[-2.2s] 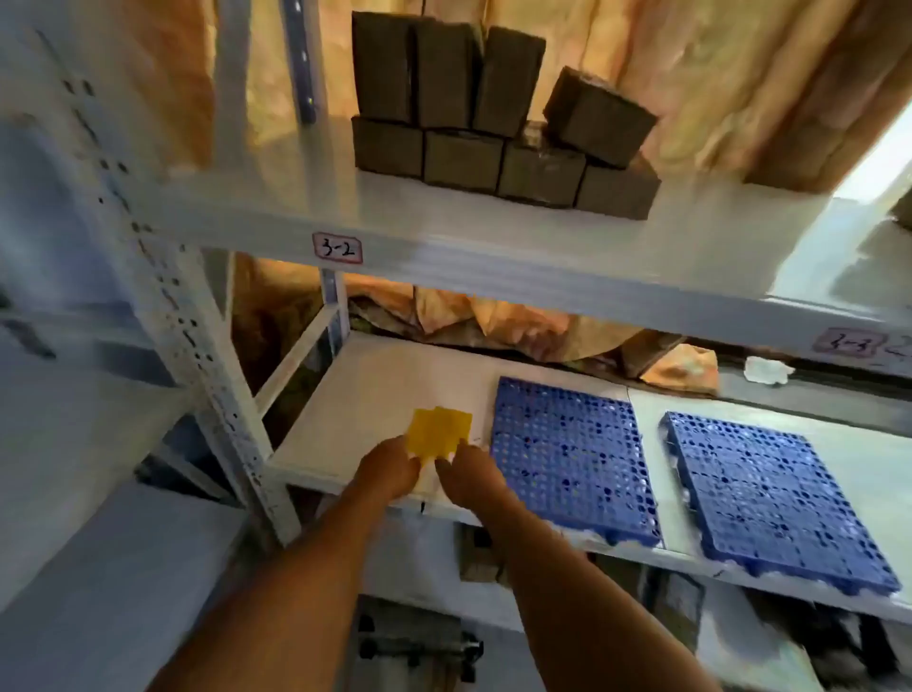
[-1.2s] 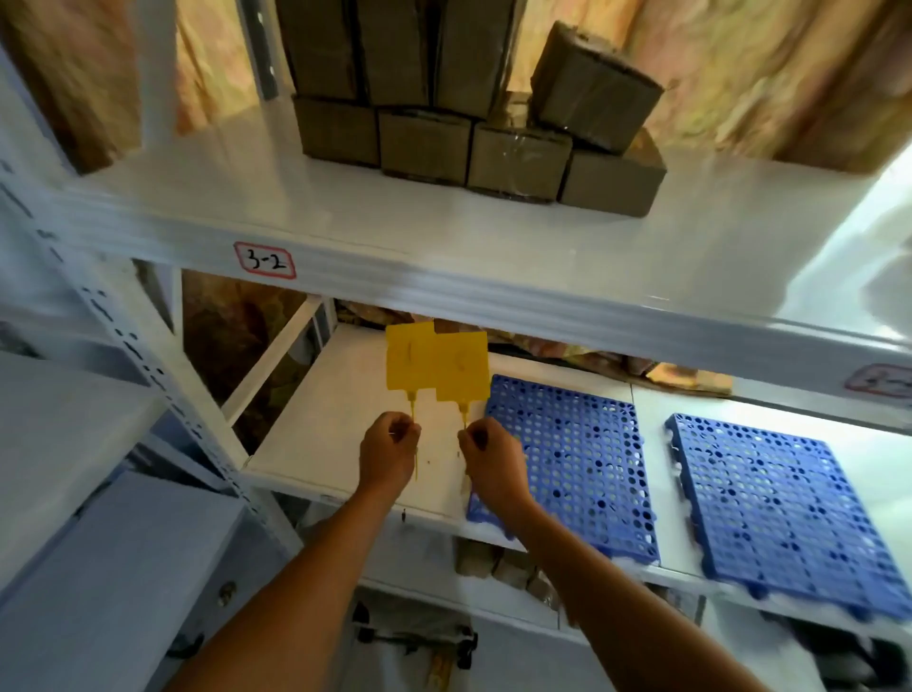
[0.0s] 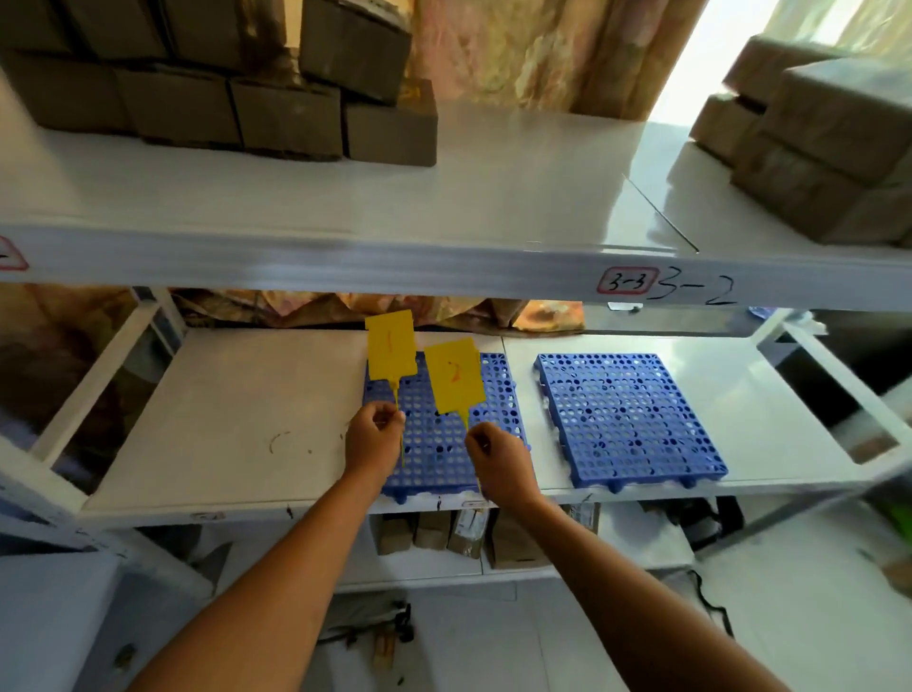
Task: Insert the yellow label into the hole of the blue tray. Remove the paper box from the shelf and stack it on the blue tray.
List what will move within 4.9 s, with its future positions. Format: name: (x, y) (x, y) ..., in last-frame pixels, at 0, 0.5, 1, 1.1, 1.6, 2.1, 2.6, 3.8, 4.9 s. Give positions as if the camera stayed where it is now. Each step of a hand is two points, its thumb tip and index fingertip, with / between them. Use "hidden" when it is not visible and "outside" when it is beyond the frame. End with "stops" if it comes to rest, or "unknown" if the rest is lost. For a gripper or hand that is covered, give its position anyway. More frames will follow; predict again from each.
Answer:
yellow label tag marked 1: (390, 345) (466, 357) (509, 389) (510, 390) (509, 383) (367, 420) (414, 465) stops
yellow label tag marked 2: (455, 375) (606, 413) (624, 454) (624, 455) (638, 452) stops
small narrow cardboard box with tape: (31, 26) (31, 26) (31, 26) (31, 26) (31, 26) (31, 26) (31, 26) (31, 26) outside
small narrow plain cardboard box: (121, 29) (121, 29) (121, 29) (121, 29) (121, 29) (121, 29) (121, 29) (121, 29) outside
small cardboard box with printed text: (221, 34) (221, 34) (221, 34) (221, 34) (221, 34) (221, 34) (221, 34) (221, 34) outside
left hand: (399, 413)/(398, 415) (491, 419)/(488, 423) (549, 448)/(546, 451) (550, 448)/(546, 451) (548, 450)/(558, 453) (427, 472)/(439, 482) (376, 474)/(364, 460) (85, 240)/(132, 286) outside
right hand: (469, 439)/(466, 445) (670, 433)/(678, 446) (694, 447)/(684, 450) (691, 445)/(683, 448) (551, 436)/(550, 444) (421, 450)/(421, 456) (456, 459)/(458, 461) (123, 269)/(201, 288) outside

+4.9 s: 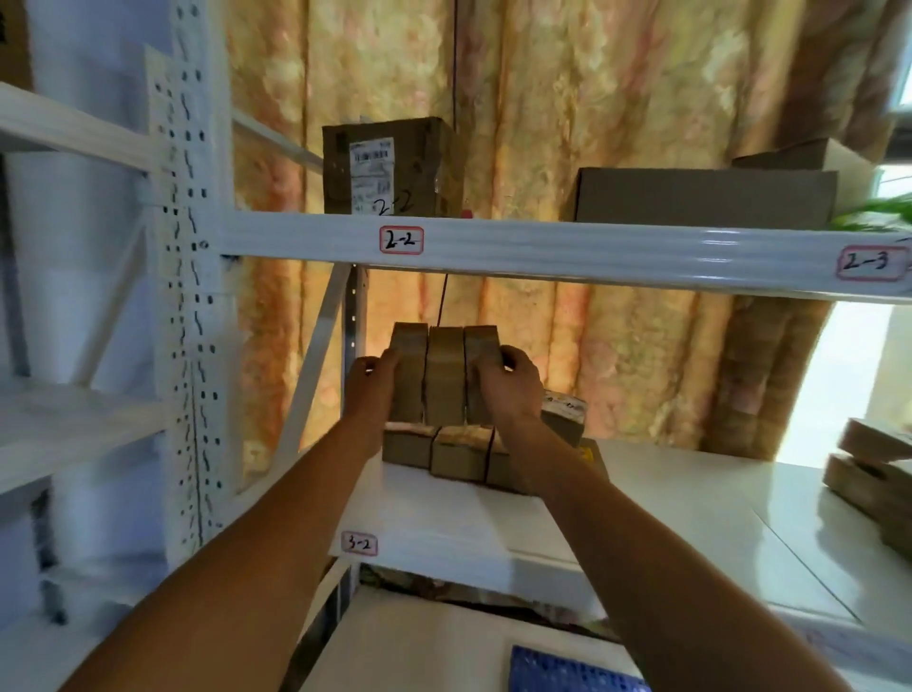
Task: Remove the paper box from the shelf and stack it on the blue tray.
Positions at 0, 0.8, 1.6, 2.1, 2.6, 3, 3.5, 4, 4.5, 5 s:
small narrow cardboard box with tape: (408, 371) outside outside outside (528, 685) (511, 671) (534, 676) (526, 670) (524, 651) (520, 653)
small narrow plain cardboard box: (446, 374) outside outside outside outside outside outside (568, 683) (558, 675) (555, 679)
small cardboard box with printed text: (482, 371) outside outside outside outside outside outside outside outside outside
left hand: (399, 348)/(393, 360) outside outside (583, 689)/(568, 691) (528, 680)/outside (512, 669)/(494, 686) (528, 659)/(505, 658) (543, 673)/(516, 641) outside/(545, 643) outside/(546, 663)
right hand: (487, 349)/(492, 349) outside outside outside/(623, 682) outside outside outside/(605, 673) outside/(567, 671) (623, 667)/(639, 651) (598, 674)/(604, 676)

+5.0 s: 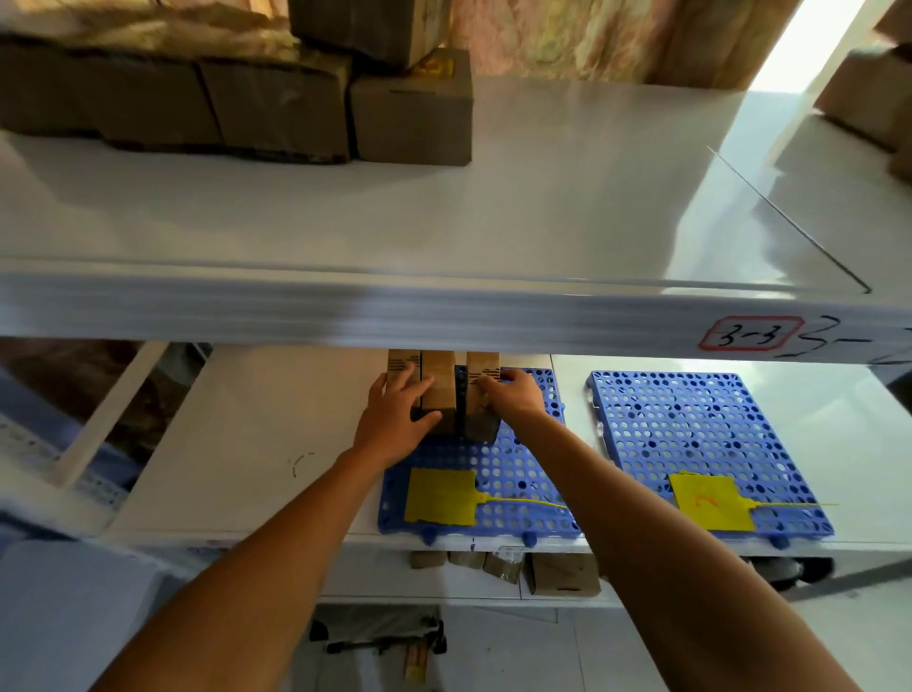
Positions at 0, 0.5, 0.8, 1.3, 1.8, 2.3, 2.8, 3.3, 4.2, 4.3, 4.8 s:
small narrow cardboard box with tape: (403, 371) (405, 368) (400, 398) stops
small cardboard box labelled 4-4: (370, 30) (370, 30) (370, 30) (370, 30) (370, 30) outside (351, 219) (464, 577) (514, 406) stops
left hand: (439, 414)/(429, 376) (436, 406)/(424, 366) (401, 401)/(387, 366) (117, 491)/(229, 381) outside outside unknown
right hand: (482, 378)/(491, 376) (487, 367)/(485, 378) (487, 377)/(490, 378) (217, 441)/(258, 408) outside outside (443, 398)/(561, 329) (471, 626)/(496, 620) (510, 387)/(522, 389) (510, 387)/(522, 390) (531, 375)/(530, 381)

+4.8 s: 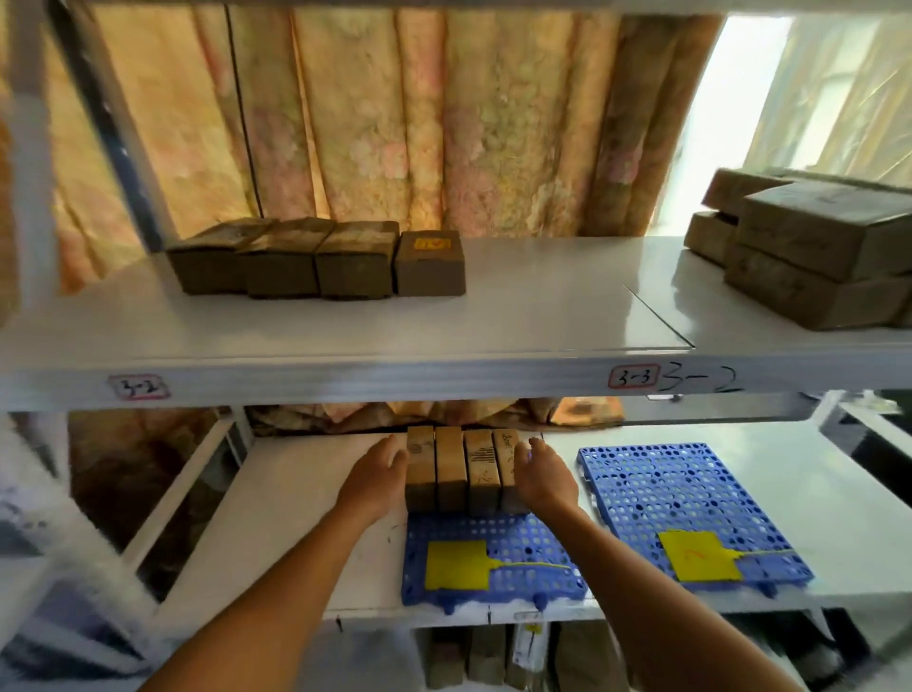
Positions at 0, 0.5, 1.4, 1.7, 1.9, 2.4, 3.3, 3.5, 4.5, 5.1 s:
small cardboard box with yellow sticker: (430, 263) (430, 263) (430, 263) (432, 256) (449, 257) (472, 297) (470, 600) (535, 561) (536, 463) (538, 449)
small cardboard box with torn white sticker: (358, 260) (358, 260) (358, 260) (372, 245) (380, 250) (366, 310) (349, 601) (373, 547) (435, 444) (428, 431)
left hand: (403, 449)/(394, 432) (316, 465)/(329, 443) (372, 273)/(360, 219) (412, 260)/(394, 242) (423, 265)/(407, 255) (415, 325)/(339, 282) (369, 616)/(334, 564) (385, 554)/(359, 528) (443, 434)/(418, 427) (404, 437)/(399, 436)
right hand: (522, 440)/(523, 448) (371, 447)/(399, 444) (436, 229)/(454, 205) (427, 236)/(440, 244) (441, 247)/(464, 235) (460, 311)/(530, 265) (477, 652)/(489, 616) (543, 582)/(557, 570) (553, 440)/(560, 444) (451, 414)/(452, 415)

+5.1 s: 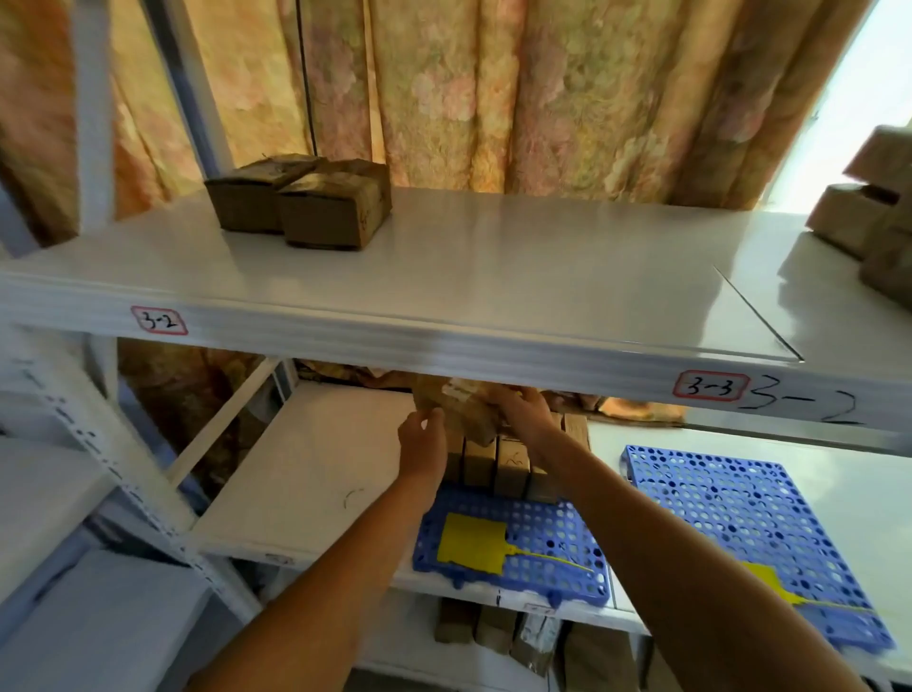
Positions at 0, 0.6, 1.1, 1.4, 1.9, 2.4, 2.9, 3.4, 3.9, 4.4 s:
small cardboard box with torn white sticker: (459, 405) (471, 421) (475, 429) stops
small brown taped cardboard box: (335, 204) (335, 204) (335, 204) (335, 204) (335, 204) (335, 204) (325, 171) (180, 306) (379, 566) (569, 440)
small cardboard box labelled 4-3: (252, 195) (252, 195) (252, 195) (252, 195) (252, 195) (252, 195) (244, 146) outside (267, 591) (429, 426)
left hand: (433, 408)/(430, 406) (433, 425)/(428, 418) (395, 412)/(394, 403) (324, 414)/(344, 406) (41, 231)/(136, 288) (176, 146)/(190, 183) (256, 198)/(228, 182) (17, 378)/(7, 381) (268, 620)/(244, 627) (428, 434)/(404, 456)
right hand: (485, 392)/(487, 392) (494, 410)/(501, 416) (525, 405)/(524, 417) (428, 438)/(444, 443) (192, 248)/(234, 296) (342, 163)/(377, 205) (322, 173)/(351, 150) (122, 341)/(232, 264) (328, 637)/(412, 555) (553, 461)/(596, 433)

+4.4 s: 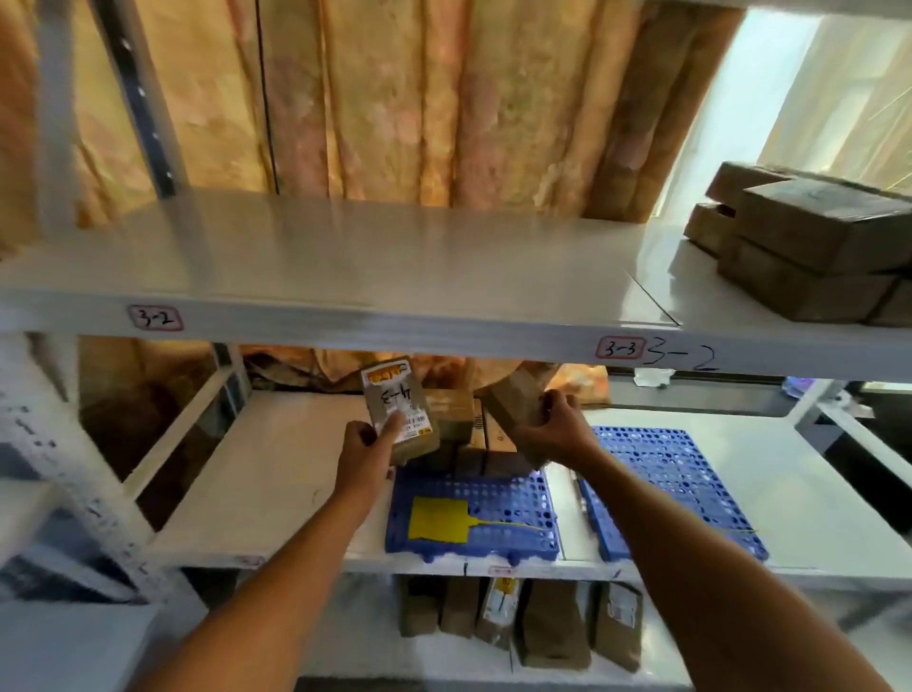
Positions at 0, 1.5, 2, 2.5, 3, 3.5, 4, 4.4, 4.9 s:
small cardboard box labelled 4-3: (399, 410) (437, 386) (437, 391) (462, 401) hidden hidden hidden hidden hidden
larger cardboard box with white label 2-2: (824, 224) (824, 224) (824, 224) (824, 224) (824, 224) (824, 224) (824, 224) (808, 226) (838, 203)
left hand: (399, 416)/(377, 440) (444, 422)/(454, 407) (373, 471)/(389, 462) (429, 432)/(413, 424) (711, 446)/(671, 411) outside/(884, 255) outside/(793, 220) (883, 213)/(801, 220) (899, 217)/(827, 227)
right hand: (507, 430)/(540, 407) (453, 392)/(455, 390) (453, 412)/(446, 373) (525, 394)/(535, 374) (728, 481)/(707, 449) outside outside outside outside

